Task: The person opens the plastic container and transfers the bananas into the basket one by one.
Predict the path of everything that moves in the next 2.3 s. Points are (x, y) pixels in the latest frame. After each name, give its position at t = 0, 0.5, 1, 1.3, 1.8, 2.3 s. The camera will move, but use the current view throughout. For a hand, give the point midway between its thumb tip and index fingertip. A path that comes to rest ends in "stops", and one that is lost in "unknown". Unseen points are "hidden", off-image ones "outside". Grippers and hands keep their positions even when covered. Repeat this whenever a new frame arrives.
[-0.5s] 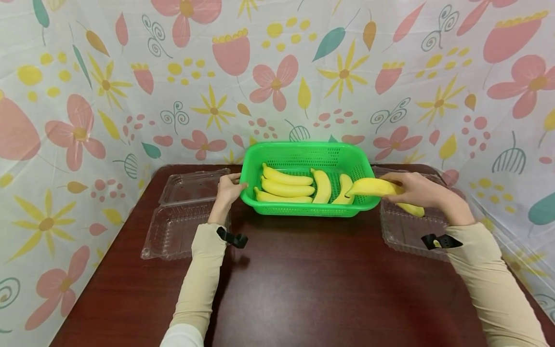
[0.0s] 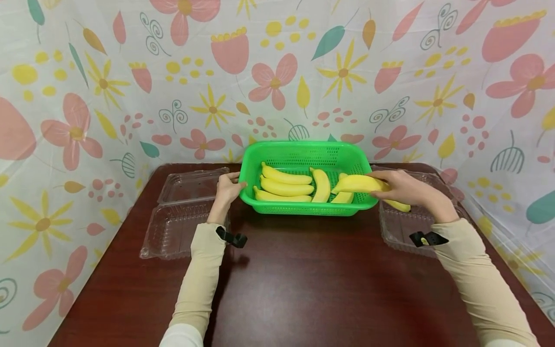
pair of yellow bananas: (368, 186) (356, 186) (348, 186) (342, 185) (335, 186) (327, 191)
right hand: (376, 187) (365, 185) (360, 184) (356, 183) (349, 182) (340, 187)

